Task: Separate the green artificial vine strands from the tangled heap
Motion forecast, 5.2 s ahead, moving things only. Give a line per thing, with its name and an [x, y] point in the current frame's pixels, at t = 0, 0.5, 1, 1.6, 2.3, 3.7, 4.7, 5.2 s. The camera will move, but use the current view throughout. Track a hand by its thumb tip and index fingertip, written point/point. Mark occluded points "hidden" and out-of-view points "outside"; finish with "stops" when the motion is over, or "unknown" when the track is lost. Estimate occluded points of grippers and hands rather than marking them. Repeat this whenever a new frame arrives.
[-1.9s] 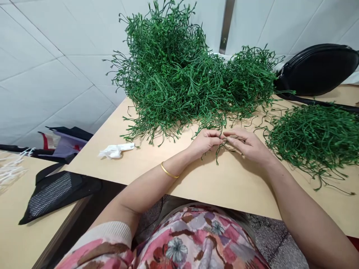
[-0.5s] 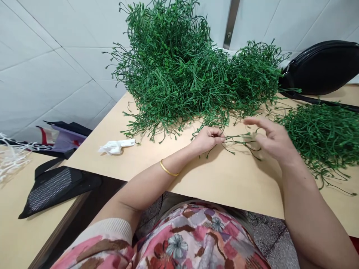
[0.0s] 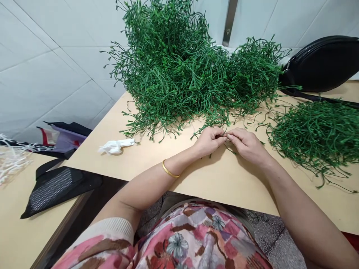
green artificial vine strand: [228, 142] [228, 146] [236, 141] [225, 145] [224, 142] [229, 143] [302, 120] hidden
left hand: [226, 138]/[222, 143] [225, 140]/[225, 144] [229, 139]/[224, 143] [226, 136]/[220, 136] [226, 133]/[219, 135] [226, 132]/[220, 135] [226, 133]/[223, 136] [235, 141]/[231, 145]
right hand: [229, 136]/[227, 143] [230, 142]/[230, 145] [255, 113]/[251, 123] [228, 136]/[226, 134] [221, 140]/[219, 144] [228, 144]/[233, 151] [285, 118]/[286, 120] unknown

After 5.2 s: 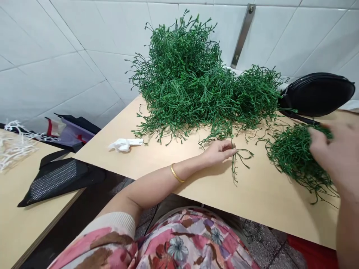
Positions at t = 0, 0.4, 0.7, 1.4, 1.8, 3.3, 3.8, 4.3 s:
small forked green vine sprig: [244, 155] [243, 157] [244, 152] [246, 152] [245, 153] [247, 156] [238, 149] [264, 156]
green artificial vine strand: [233, 158] [228, 141] [226, 143] [220, 137] [229, 142] [230, 129] [224, 135] [222, 140]
left hand: [237, 151]/[234, 155] [234, 152]/[229, 158] [219, 126]/[215, 133] [219, 123]/[214, 123] [234, 144]/[221, 146] unknown

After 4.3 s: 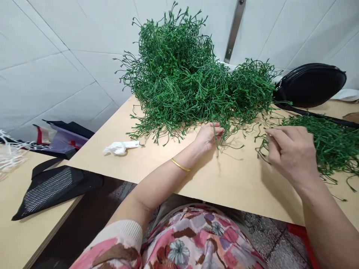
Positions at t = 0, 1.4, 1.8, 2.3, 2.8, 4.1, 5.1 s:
green artificial vine strand: [220, 136] [222, 135] [225, 136] [223, 134] [223, 138] [226, 136] [227, 139]
left hand: [224, 131]/[219, 124] [220, 127]/[216, 125] [223, 130]/[220, 128] [223, 129]/[219, 129] [223, 128]/[219, 129] [225, 134]/[222, 130] [227, 135]/[224, 131]
right hand: [270, 141]/[265, 135] [226, 158]/[228, 168] [233, 143]/[232, 145] [297, 126]/[304, 126] [228, 143]/[223, 141] [231, 139]/[227, 138] [231, 140]/[231, 142]

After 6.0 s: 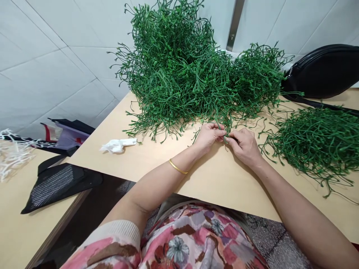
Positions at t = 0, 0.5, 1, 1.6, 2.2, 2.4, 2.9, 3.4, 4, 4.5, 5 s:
green artificial vine strand: [226, 137] [226, 136] [227, 137] [225, 137] [223, 140] [223, 142] [248, 132] [233, 130] [230, 134] [229, 135] [232, 134]
left hand: [228, 133]/[224, 129] [227, 132]/[223, 128] [228, 133]/[225, 128] [226, 129]/[222, 131] [226, 133]/[220, 135] [227, 135]/[221, 136] [223, 127]/[219, 128] [227, 131]/[222, 131] [230, 137]/[226, 138] [227, 134]/[226, 134] [229, 135]/[227, 133]
right hand: [227, 139]/[227, 141] [228, 139]/[225, 133] [228, 140]/[230, 140] [227, 137]/[228, 142] [224, 140]/[225, 146] [225, 143]/[228, 151] [241, 132]/[248, 139] [236, 134]/[229, 130] [232, 135]/[228, 137] [231, 138]/[230, 142] [229, 136]/[231, 142]

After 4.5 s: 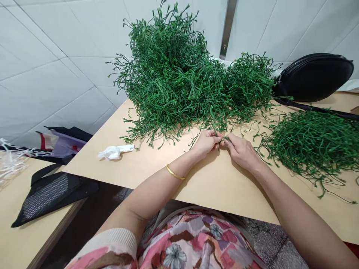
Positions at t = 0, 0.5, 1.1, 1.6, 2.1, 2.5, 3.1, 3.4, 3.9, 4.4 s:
green artificial vine strand: [224, 139] [227, 138] [225, 142] [257, 140] hidden hidden hidden hidden hidden hidden
green artificial vine strand: hidden hidden hidden [222, 128] [222, 127] [222, 130] [228, 144] [222, 138] [221, 138] [220, 140]
left hand: [222, 138]/[221, 138] [224, 139]/[222, 137] [223, 148]/[219, 148] [227, 144]/[228, 145] [228, 142]/[228, 139] [228, 141]/[225, 141] [227, 133]/[220, 140] [221, 133]/[216, 137] [222, 135]/[216, 133] [221, 137]/[216, 134]
right hand: [227, 142]/[226, 146] [225, 140]/[227, 145] [224, 144]/[225, 151] [250, 129]/[246, 136] [293, 127]/[315, 122] [227, 137]/[221, 137] [229, 140]/[225, 141] [228, 138]/[223, 134] [226, 139]/[224, 140] [226, 141]/[221, 139]

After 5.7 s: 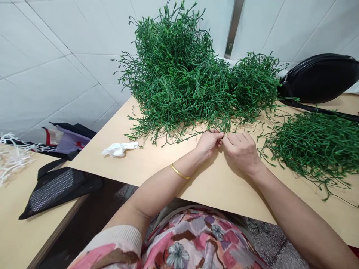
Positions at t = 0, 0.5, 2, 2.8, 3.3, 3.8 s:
green artificial vine strand: [220, 137] [208, 130] [222, 140] stops
right hand: [225, 141]/[226, 145] [213, 159]/[218, 164] [224, 141]/[225, 147] [253, 127]/[249, 129] [229, 140]/[224, 136] [226, 138]/[225, 137]

